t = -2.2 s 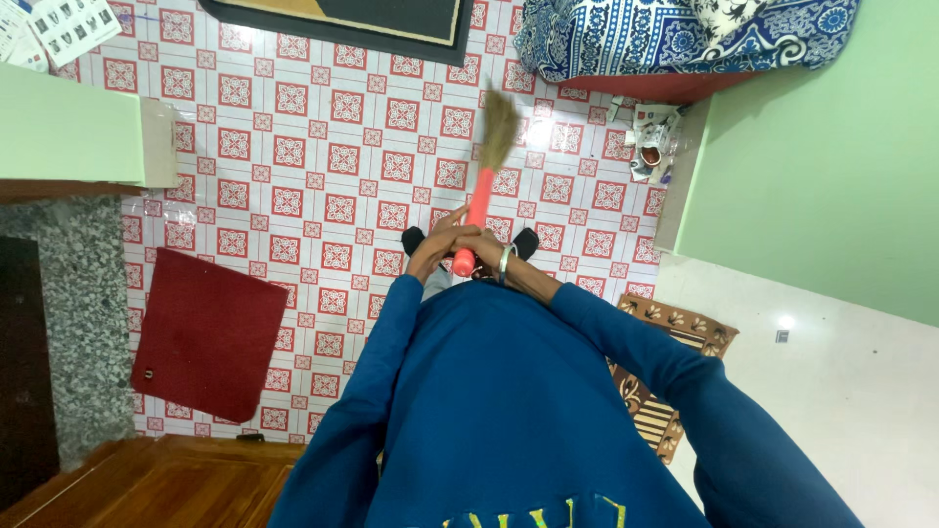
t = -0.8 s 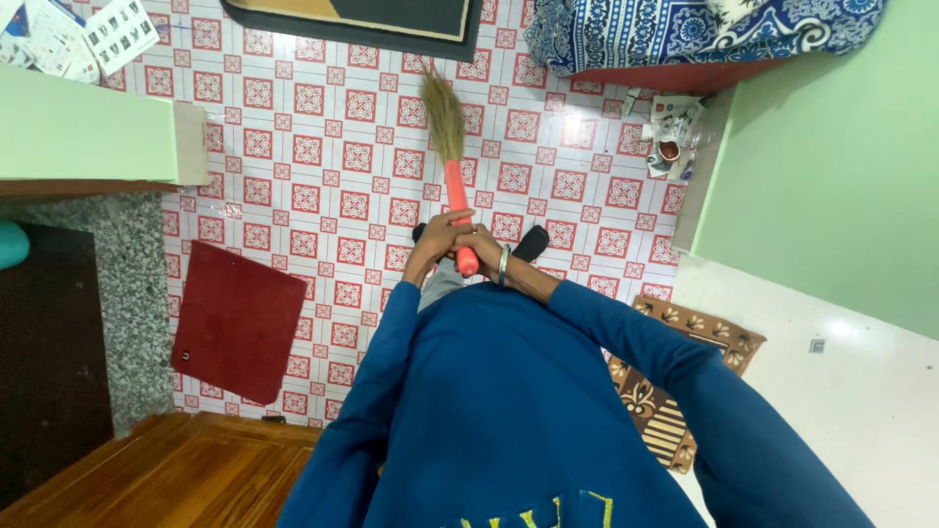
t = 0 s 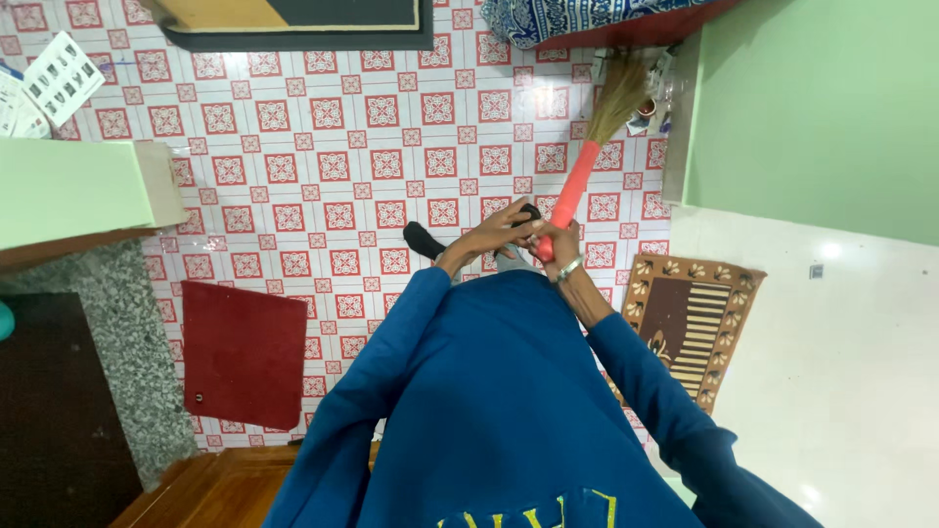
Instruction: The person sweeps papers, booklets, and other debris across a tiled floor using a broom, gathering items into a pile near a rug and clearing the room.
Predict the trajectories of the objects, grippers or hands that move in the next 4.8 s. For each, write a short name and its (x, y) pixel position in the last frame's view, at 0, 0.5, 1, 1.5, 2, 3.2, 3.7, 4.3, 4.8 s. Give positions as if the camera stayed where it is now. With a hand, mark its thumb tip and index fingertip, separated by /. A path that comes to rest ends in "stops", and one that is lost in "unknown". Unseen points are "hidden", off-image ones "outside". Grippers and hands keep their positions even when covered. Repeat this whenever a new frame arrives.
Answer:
grass broom with pink handle: (588, 154) (540, 197) (598, 176) (463, 154) (288, 187) (149, 36) outside outside outside
left hand: (534, 227)/(522, 197) (577, 284)/(575, 243) (582, 247)/(579, 226) (487, 189)/(489, 192) (366, 179)/(345, 202) outside/(215, 52) outside outside outside
right hand: (540, 227)/(556, 216) (574, 270)/(565, 261) (569, 230)/(567, 236) (461, 223)/(474, 211) (346, 236)/(343, 219) (216, 31)/(210, 33) outside outside outside

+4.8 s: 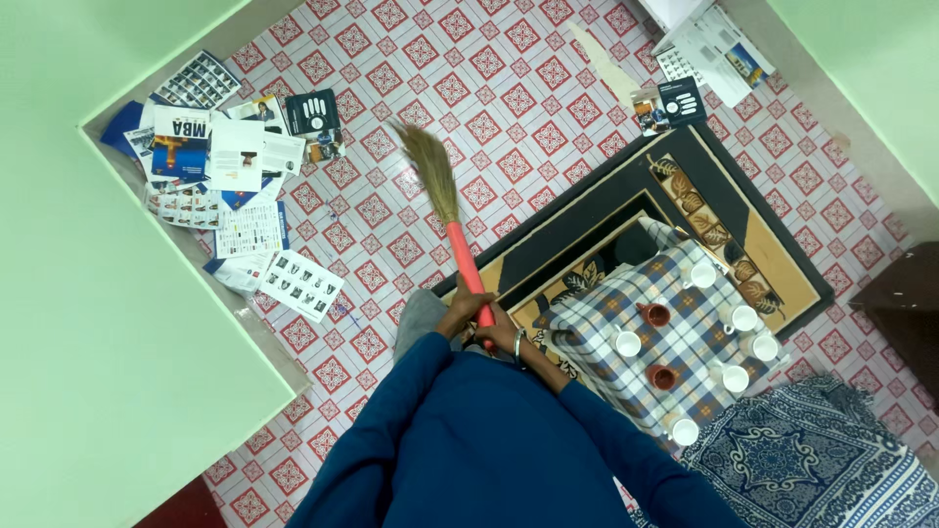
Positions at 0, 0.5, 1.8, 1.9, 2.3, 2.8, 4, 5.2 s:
grass broom with pink handle: (455, 232) (449, 163) outside outside outside outside (164, 25) (81, 8)
white leaflet with a man's portrait: (236, 155) (236, 155) (236, 155) (236, 155) (236, 155) (236, 155) (122, 95) (404, 304)
left hand: (495, 292)/(462, 273) (508, 189)/(498, 199) outside outside outside outside outside outside
right hand: (477, 331)/(478, 306) (484, 200)/(483, 202) outside outside outside outside outside outside

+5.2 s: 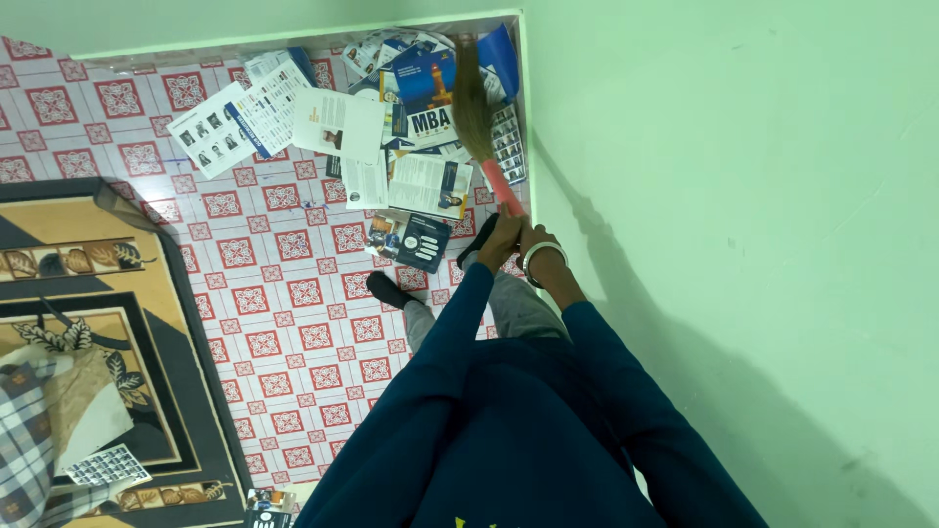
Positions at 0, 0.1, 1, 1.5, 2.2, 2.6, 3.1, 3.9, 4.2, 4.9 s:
grass broom with pink handle: (489, 164) (470, 172) (364, 226) (502, 172) (335, 250) (266, 282) (201, 364) (150, 335) (185, 297) (202, 275)
blue and white MBA booklet: (431, 97) (407, 104) (233, 219) (233, 219) (233, 219) (233, 219) (233, 219) (233, 219) (224, 205) (236, 200)
white leaflet with a man's portrait: (339, 123) (339, 123) (339, 123) (339, 123) (339, 123) (339, 123) (339, 123) (339, 123) (339, 123) (165, 193)
left hand: (527, 213)/(506, 197) (517, 215)/(497, 200) (445, 277)/(414, 257) (530, 234)/(516, 207) (399, 287)/(378, 270) (341, 318)/(318, 296) (294, 392)/(298, 374) (222, 352)/(225, 344) (253, 330)/(256, 320) (268, 363)/(265, 333)
right hand: (520, 259)/(528, 218) (511, 261)/(517, 226) (464, 317)/(443, 277) (515, 284)/(531, 246) (416, 333)/(408, 292) (356, 370)/(342, 329) (322, 413)/(303, 381) (227, 381)/(212, 357) (242, 368)/(236, 341) (264, 412)/(271, 364)

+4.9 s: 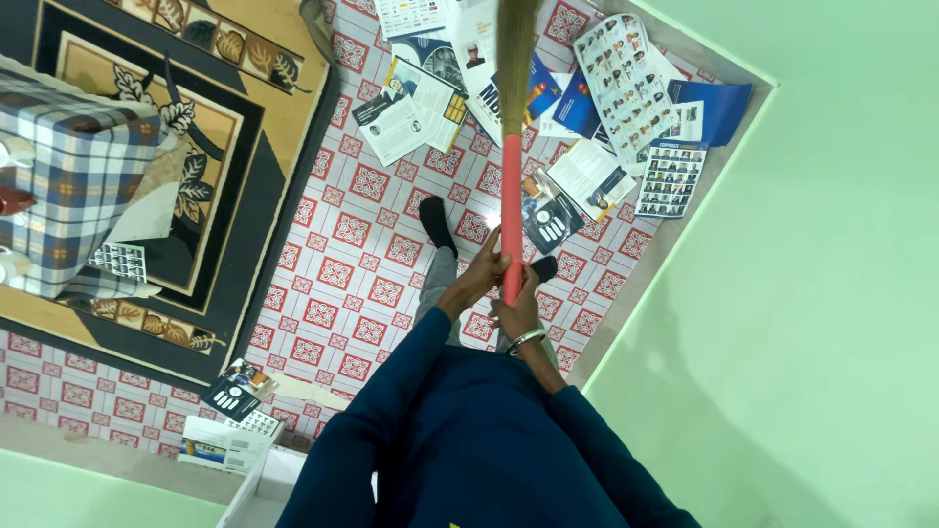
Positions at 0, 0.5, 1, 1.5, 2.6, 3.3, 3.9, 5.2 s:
grass broom with pink handle: (512, 144) (384, 141) (509, 161) (469, 158) (581, 171) (444, 161) (558, 174) (578, 141)
white chart sheet with blue band: (411, 15) (411, 15) (411, 15) (411, 15) (411, 15) (411, 15) (411, 15) (552, 83)
blue and white MBA booklet: (516, 91) (512, 87) (574, 92) (606, 171) stops
white leaflet with a man's portrait: (474, 44) (545, 61) (545, 61) (545, 61) (545, 61) (545, 61) hidden hidden
navy admissions brochure with round photo: (430, 56) (430, 56) (430, 56) (430, 56) (430, 56) (430, 56) (631, 86) (688, 109)
black booklet with yellow text: (378, 125) (378, 125) (378, 125) (378, 125) (620, 136) (611, 138) stops
left hand: (511, 257)/(503, 227) (426, 224)/(403, 208) (491, 233)/(481, 210) (495, 265)/(466, 229) (553, 276)/(542, 236) (463, 230)/(445, 218) (540, 238)/(533, 214) (555, 207)/(547, 204)
right hand: (495, 300)/(525, 261) (415, 253)/(428, 213) (459, 245)/(478, 232) (477, 301)/(494, 263) (526, 299)/(560, 267) (452, 255)/(464, 227) (518, 246)/(535, 235) (528, 220)/(552, 205)

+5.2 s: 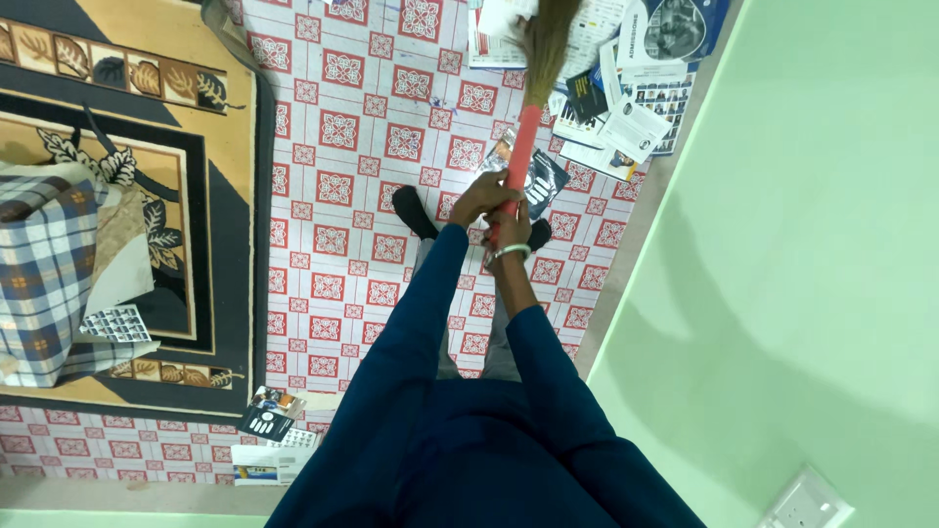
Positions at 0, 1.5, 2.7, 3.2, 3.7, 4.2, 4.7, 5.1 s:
grass broom with pink handle: (531, 114) outside outside outside outside hidden hidden hidden
white chart sheet with blue band: (502, 37) (568, 35) (568, 35) (568, 35) hidden hidden hidden hidden
left hand: (522, 193)/(514, 189) (259, 38)/(260, 52) outside outside outside outside unknown
right hand: (493, 216)/(518, 192) (236, 60)/(239, 32) outside outside outside outside unknown

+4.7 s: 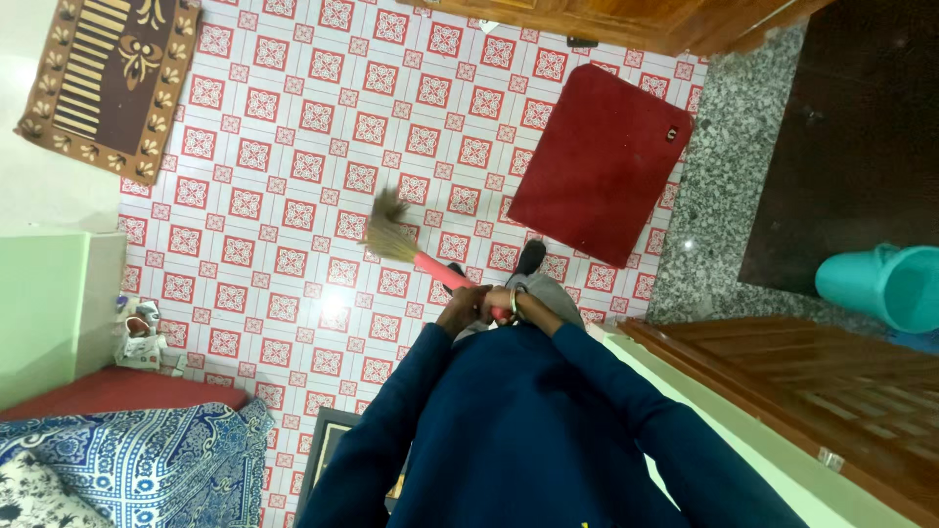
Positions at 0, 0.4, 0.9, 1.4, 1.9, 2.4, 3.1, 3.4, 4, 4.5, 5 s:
grass broom with pink handle: (421, 260) (464, 123) (548, 22) (450, 19) outside (449, 22) outside (419, 4) outside outside (229, 38)
left hand: (491, 281)/(496, 287) (504, 191)/(487, 187) (539, 109)/(524, 83) (513, 89)/(510, 79) (529, 32)/(508, 30) (533, 45)/(505, 30) (534, 4)/(497, 29) (509, 55)/(503, 31) outside/(377, 12) outside outside
right hand: (483, 317)/(489, 317) (492, 209)/(490, 204) (510, 108)/(507, 115) (497, 85)/(499, 91) (531, 29)/(526, 35) (527, 43)/(533, 48) (529, 23)/(530, 29) (492, 40)/(499, 47) (395, 24)/(400, 27) outside outside

